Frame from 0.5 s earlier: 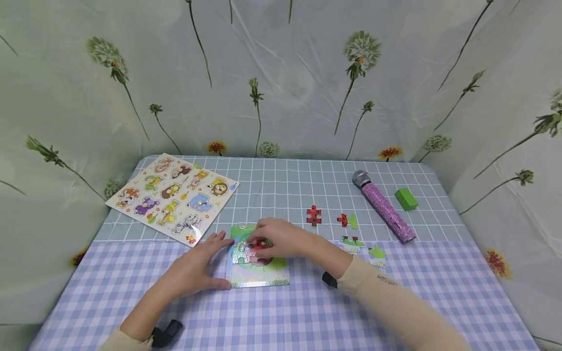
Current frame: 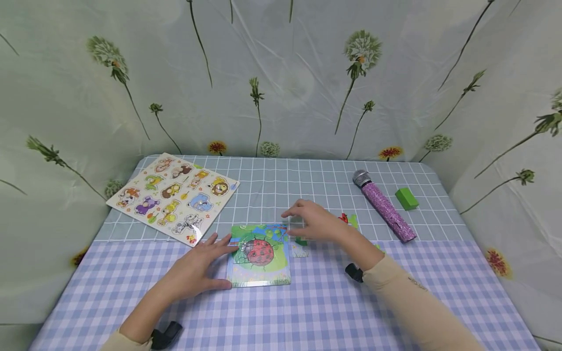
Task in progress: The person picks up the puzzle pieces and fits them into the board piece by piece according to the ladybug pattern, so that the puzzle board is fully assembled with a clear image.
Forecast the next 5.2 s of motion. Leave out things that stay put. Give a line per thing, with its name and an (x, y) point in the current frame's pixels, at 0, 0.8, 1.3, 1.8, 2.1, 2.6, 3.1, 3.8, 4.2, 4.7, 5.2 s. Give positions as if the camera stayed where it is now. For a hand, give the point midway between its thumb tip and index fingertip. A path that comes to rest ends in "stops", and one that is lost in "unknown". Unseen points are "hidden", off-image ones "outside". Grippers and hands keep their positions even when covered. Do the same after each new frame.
red puzzle piece: (314, 215) (313, 215) (314, 216) (314, 216) (311, 216) (299, 224) (280, 239) (261, 252) stops
right hand: (282, 227) (311, 217) (311, 217) (311, 216) (310, 217) (298, 227) (280, 241) (259, 256) stops

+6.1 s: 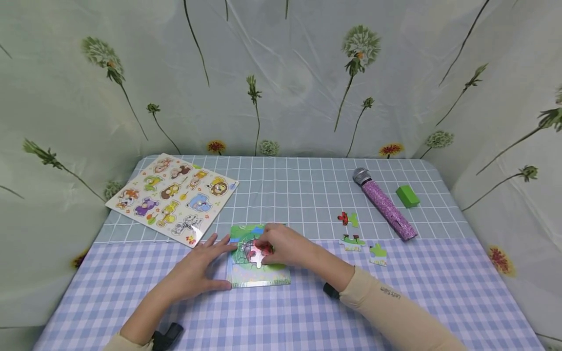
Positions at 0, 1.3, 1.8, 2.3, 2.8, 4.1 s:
red and green puzzle piece: (348, 219) (348, 219) (348, 219) (349, 220) (349, 219) (333, 223)
right hand: (255, 257) (312, 213) (342, 216) (348, 220) (349, 221) (334, 225)

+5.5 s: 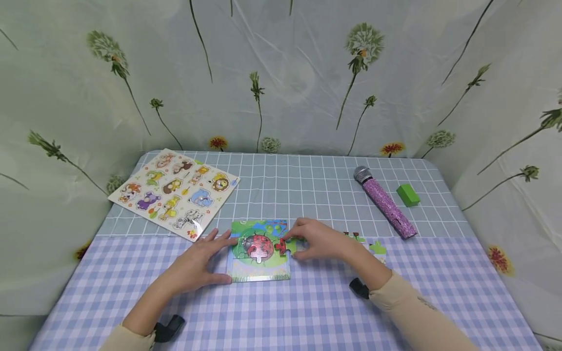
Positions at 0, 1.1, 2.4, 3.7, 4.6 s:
red and green puzzle piece: (286, 248) (274, 248) stops
right hand: (286, 250) (274, 252) (270, 253) (297, 246) (298, 247)

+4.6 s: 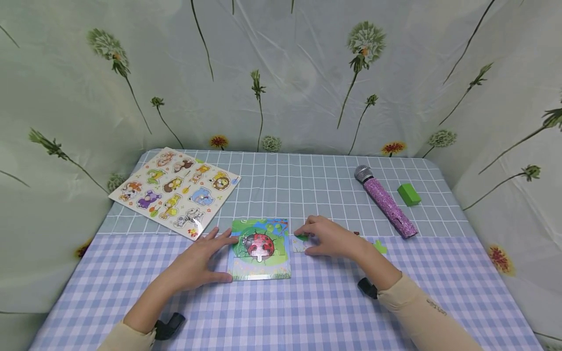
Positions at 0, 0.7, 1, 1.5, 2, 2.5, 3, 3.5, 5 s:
pale blue and green corner puzzle piece: (300, 243) (301, 244) (300, 243) (292, 243) (268, 254) (246, 264) stops
right hand: (298, 246) (298, 246) (299, 245) (291, 245) (267, 258) (249, 265) (242, 266) (242, 266) (249, 260)

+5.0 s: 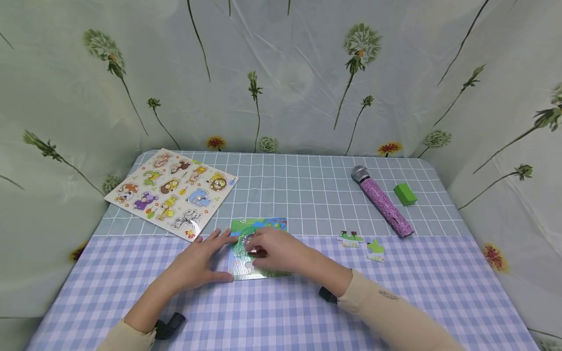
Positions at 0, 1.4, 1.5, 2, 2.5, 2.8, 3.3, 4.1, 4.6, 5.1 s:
green puzzle piece with black ladybug legs: (350, 239) (350, 239) (350, 239) (352, 239) (352, 240) (351, 240) (343, 241) (316, 248) (292, 256) (277, 261)
right hand: (246, 261) (339, 232) (342, 234) (345, 240) (345, 242) (345, 243) (338, 242) (312, 252) (287, 260) (272, 265)

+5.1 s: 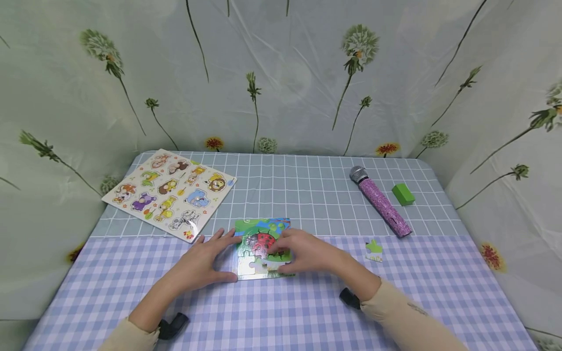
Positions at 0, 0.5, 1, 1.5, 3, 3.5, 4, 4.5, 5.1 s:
green puzzle piece with black ladybug legs: (276, 261) (266, 263) stops
right hand: (271, 265) (263, 268) (259, 269) (259, 270) (336, 248) (363, 252) (370, 253) stops

